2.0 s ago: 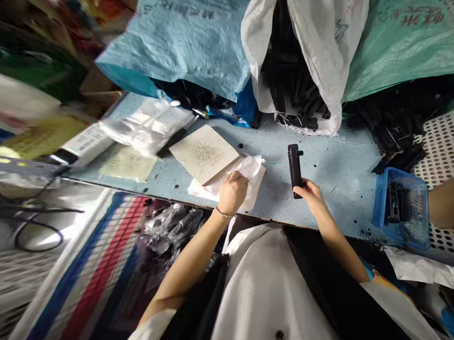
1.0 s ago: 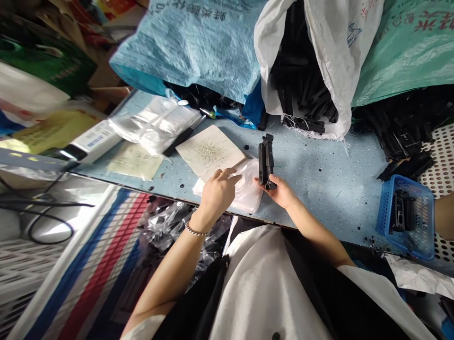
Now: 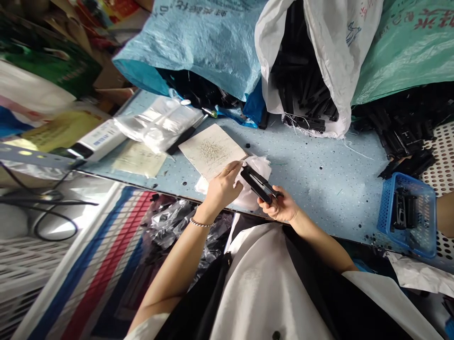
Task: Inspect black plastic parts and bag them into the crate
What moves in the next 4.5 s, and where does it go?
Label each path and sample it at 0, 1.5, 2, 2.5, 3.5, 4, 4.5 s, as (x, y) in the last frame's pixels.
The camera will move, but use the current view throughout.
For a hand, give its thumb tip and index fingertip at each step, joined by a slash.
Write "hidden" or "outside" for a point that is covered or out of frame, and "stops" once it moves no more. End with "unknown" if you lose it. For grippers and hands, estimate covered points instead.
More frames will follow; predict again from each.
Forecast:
black plastic part: hidden hidden (304, 168) (303, 197) (290, 191) (293, 188) (294, 195)
right hand: (269, 185)/(259, 199) (314, 131)/(315, 119) (304, 175)/(299, 181) (313, 186)/(313, 190) (303, 180)/(308, 182) (306, 174)/(306, 188) (304, 187)/(315, 191)

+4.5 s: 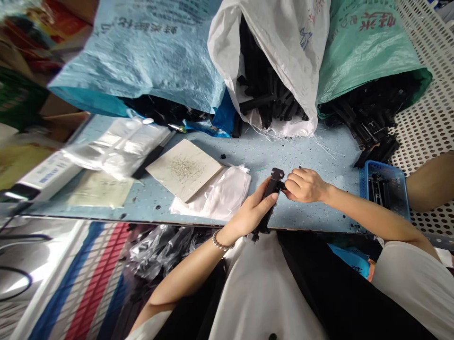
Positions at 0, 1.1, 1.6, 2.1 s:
black plastic part: (269, 201) (270, 195) (290, 191) (293, 194)
left hand: (278, 194)/(273, 178) (274, 189)/(269, 174) (291, 182)/(291, 176) (253, 143)/(257, 138)
right hand: (278, 191)/(292, 192) (275, 178)/(287, 188) (276, 115)/(269, 108) (274, 145)/(273, 156)

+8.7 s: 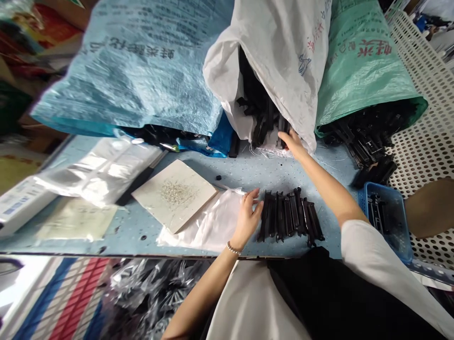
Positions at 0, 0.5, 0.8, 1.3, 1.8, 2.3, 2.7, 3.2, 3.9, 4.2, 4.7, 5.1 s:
black plastic part: (283, 131) (265, 208) (266, 217) (261, 231) (255, 228) (244, 269) (257, 211) (223, 208) (237, 240) (225, 234) hidden hidden
small clear plastic bag: hidden hidden hidden hidden hidden hidden (229, 214) (217, 229) (222, 229) (221, 227) hidden hidden
left hand: (262, 201)/(260, 189) (264, 188)/(277, 190) (260, 198)/(277, 209) (265, 205)/(273, 219) (253, 203)/(265, 206) (252, 224)/(263, 259) (226, 219)/(226, 224) (210, 225)/(211, 223) (223, 252)/(235, 236) (230, 272)/(240, 252) (194, 270)/(198, 272) (224, 220)/(222, 226)
right hand: (281, 139)/(280, 143) (284, 197)/(283, 196) (277, 197)/(274, 197) (269, 207)/(275, 203) (258, 260)/(269, 252) (264, 250)/(252, 241) (261, 231)/(261, 220) (231, 218)/(233, 219) (252, 228)/(247, 248) (231, 280)/(228, 263) (268, 225)/(266, 207) (260, 224)/(259, 212)

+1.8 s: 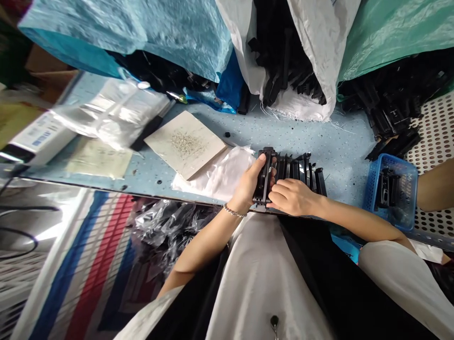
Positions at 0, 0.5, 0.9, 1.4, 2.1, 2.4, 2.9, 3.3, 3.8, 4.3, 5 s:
black plastic part: (264, 178) (252, 212) (267, 163) (233, 158) (246, 188) (234, 182) hidden hidden hidden hidden hidden
black plastic part: hidden hidden hidden (268, 175) (268, 175) (268, 175) (267, 178) (265, 174) (245, 169) (242, 196) (240, 196)
small clear plastic bag: hidden hidden (238, 169) (227, 178) (232, 176) (231, 174) hidden hidden hidden hidden hidden
small clear plastic bag: hidden hidden hidden hidden hidden hidden hidden (235, 167) (230, 175) (231, 170) (246, 185)
left hand: (264, 152)/(275, 161) (261, 176)/(269, 208) (235, 173)/(235, 178) (221, 174)/(222, 172) (233, 195)/(245, 182) (239, 213)/(249, 198) (205, 213)/(209, 217) (233, 173)/(231, 179) (215, 179)/(225, 180) (222, 185)/(228, 165) (252, 212)/(259, 195)
right hand: (265, 206)/(275, 204) (272, 199)/(261, 190) (270, 181)/(269, 175) (241, 167)/(242, 172) (261, 182)/(255, 199) (240, 221)/(237, 208) (274, 185)/(274, 168) (268, 179)/(267, 170) (249, 175)/(255, 175) (254, 194)/(254, 196) (246, 190)/(252, 179)

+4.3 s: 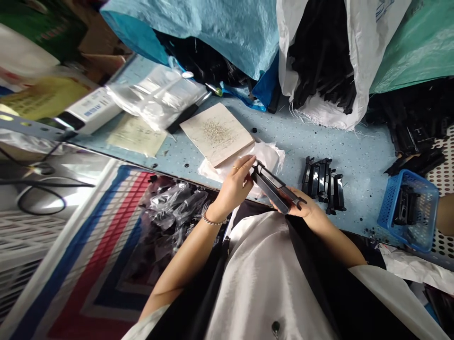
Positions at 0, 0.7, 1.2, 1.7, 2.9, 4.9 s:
small clear plastic bag: (260, 163) (271, 179) hidden hidden hidden hidden
small clear plastic bag: hidden hidden hidden (266, 182) (312, 163) hidden
left hand: (248, 177)/(259, 158) (274, 207)/(285, 190) (207, 231)/(212, 222) (258, 195)/(251, 193) (295, 181)/(305, 165) (221, 215)/(212, 226)
right hand: (278, 190)/(276, 192) (269, 185)/(275, 176) (279, 171)/(279, 171) (264, 167)/(275, 167) (319, 200)/(310, 203) (293, 193)/(283, 197)

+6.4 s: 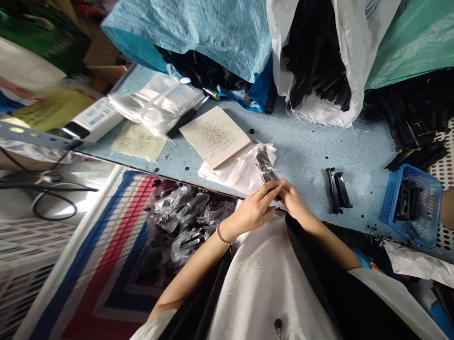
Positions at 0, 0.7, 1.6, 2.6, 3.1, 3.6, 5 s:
black plastic part: (338, 190) (338, 189) (267, 159) (243, 195) hidden hidden hidden
small clear plastic bag: hidden hidden (249, 168) (244, 190) hidden hidden hidden
left hand: (272, 202)/(284, 186) (177, 229)/(175, 234) (240, 171)/(248, 172) (243, 217)/(249, 206) (181, 236)/(171, 246) (295, 138)/(296, 135) (318, 162)/(308, 156)
right hand: (274, 184)/(276, 186) (341, 193)/(347, 190) (269, 167)/(267, 170) unknown

